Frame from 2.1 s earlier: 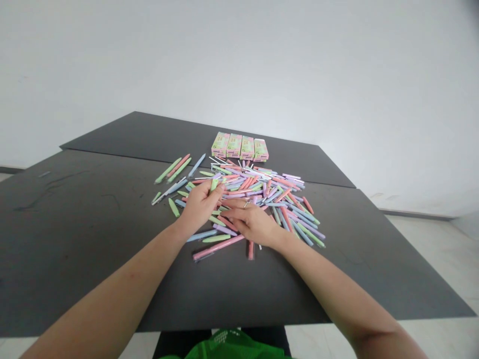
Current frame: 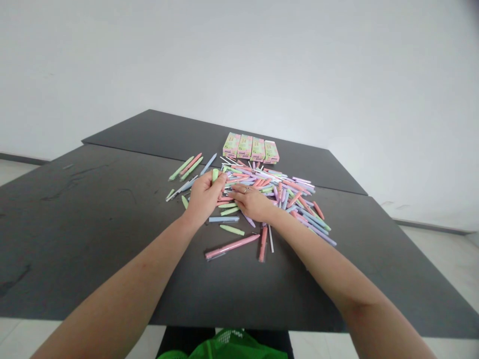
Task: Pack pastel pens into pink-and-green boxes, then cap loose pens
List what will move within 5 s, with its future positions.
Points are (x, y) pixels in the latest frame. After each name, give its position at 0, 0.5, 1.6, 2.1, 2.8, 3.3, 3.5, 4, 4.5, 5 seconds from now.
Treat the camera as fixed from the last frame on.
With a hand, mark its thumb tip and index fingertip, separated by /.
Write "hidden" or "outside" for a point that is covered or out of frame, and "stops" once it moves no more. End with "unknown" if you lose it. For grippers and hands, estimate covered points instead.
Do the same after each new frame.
right hand: (237, 200)/(228, 196) (251, 201)/(244, 200) (253, 201)/(251, 201) (254, 195)/(252, 197) (247, 198)/(246, 199) (257, 199)/(254, 200) (257, 200)/(254, 201) (255, 201)/(252, 201) (251, 195)/(248, 196) (239, 190)/(231, 185)

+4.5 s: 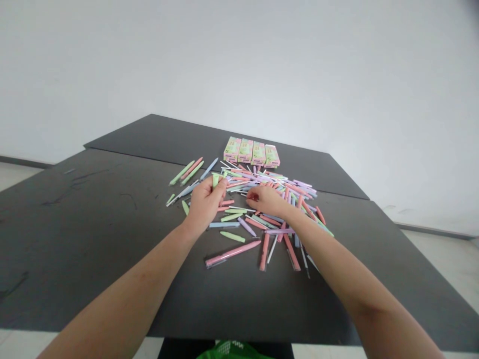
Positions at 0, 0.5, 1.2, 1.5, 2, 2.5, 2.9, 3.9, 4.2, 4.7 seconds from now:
right hand: (252, 200)/(249, 200) (240, 195)/(231, 190) (246, 192)/(236, 188) (235, 190)/(224, 188) (239, 191)/(229, 191) (231, 195)/(228, 200) (233, 200)/(228, 203) (234, 196)/(228, 198) (233, 202)/(231, 201) (227, 204)/(226, 204)

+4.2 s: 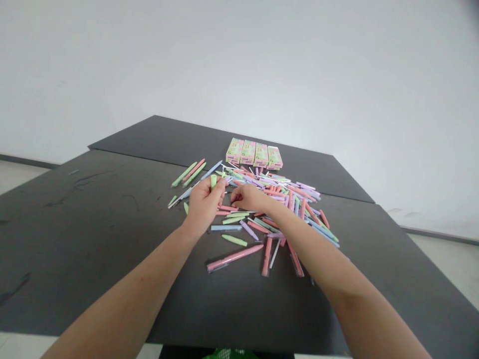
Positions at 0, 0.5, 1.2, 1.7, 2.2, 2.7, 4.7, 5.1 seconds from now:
light green pen barrel and tip: (213, 182) (213, 182) (214, 183) (215, 182) (214, 181) hidden hidden (196, 173)
right hand: (236, 204)/(233, 203) (230, 206)/(228, 206) (237, 203)/(235, 204) (247, 187)/(243, 189) (232, 195)/(227, 196) (232, 194)/(231, 196) (249, 186)/(247, 186) (250, 189)/(250, 189)

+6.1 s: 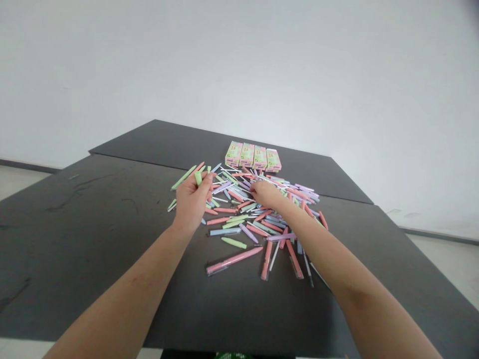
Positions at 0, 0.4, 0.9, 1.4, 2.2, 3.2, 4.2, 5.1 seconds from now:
light green pen barrel and tip: (198, 178) (199, 179) (200, 179) (200, 180) (188, 174) stops
left hand: (213, 175)/(216, 177) (214, 176)/(216, 177) (216, 178)/(217, 182) (216, 177)/(217, 179) (205, 171)/(207, 172) stops
right hand: (255, 192)/(252, 193) (247, 192)/(244, 194) (249, 195)/(248, 196) (258, 188)/(254, 187) (230, 198)/(221, 195) (223, 182)/(214, 177) (241, 195)/(228, 192) (235, 184)/(232, 186)

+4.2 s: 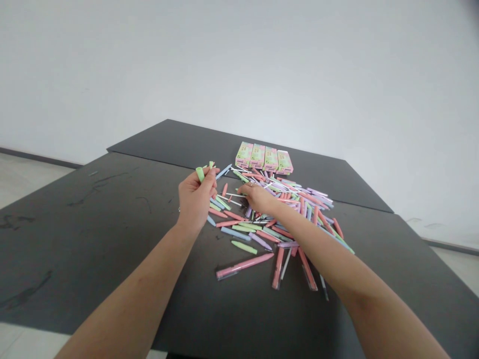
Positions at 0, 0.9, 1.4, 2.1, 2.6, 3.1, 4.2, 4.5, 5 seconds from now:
right hand: (252, 198)/(238, 194) (246, 186)/(242, 187) (247, 188)/(244, 183) (244, 181)/(241, 177) (246, 185)/(240, 184) (244, 181)/(235, 176) (221, 188)/(215, 183) (224, 188)/(216, 187) (236, 193)/(232, 193)

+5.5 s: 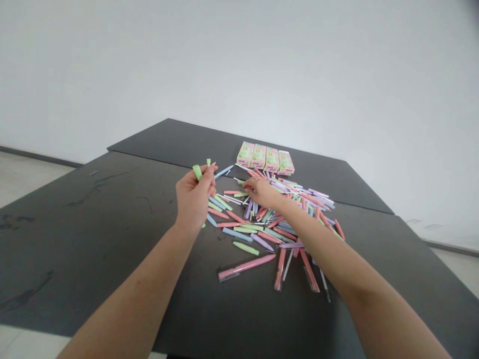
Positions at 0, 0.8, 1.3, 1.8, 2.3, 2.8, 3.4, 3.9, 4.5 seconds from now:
light green pen barrel and tip: (198, 173) (200, 173) (201, 174) (198, 173) (195, 172) (212, 178) (234, 196) (242, 206) (244, 209)
small metal pen spring: hidden hidden hidden (250, 190) (242, 186) (252, 186) (269, 182) (273, 190) (273, 201)
left hand: (215, 168)/(218, 171) (217, 169)/(221, 172) (218, 171)/(221, 172) (215, 169)/(219, 171) (214, 166)/(216, 169) (230, 177)/(232, 179) (254, 202)/(254, 206) (263, 212)/(261, 221) (267, 215)/(264, 226)
right hand: (247, 190)/(242, 188) (249, 199)/(247, 198) (254, 198)/(252, 200) (253, 196)/(250, 195) (244, 192)/(240, 189) (254, 189)/(255, 178) (275, 187)/(279, 178) (280, 194)/(281, 188) (276, 203)/(280, 195)

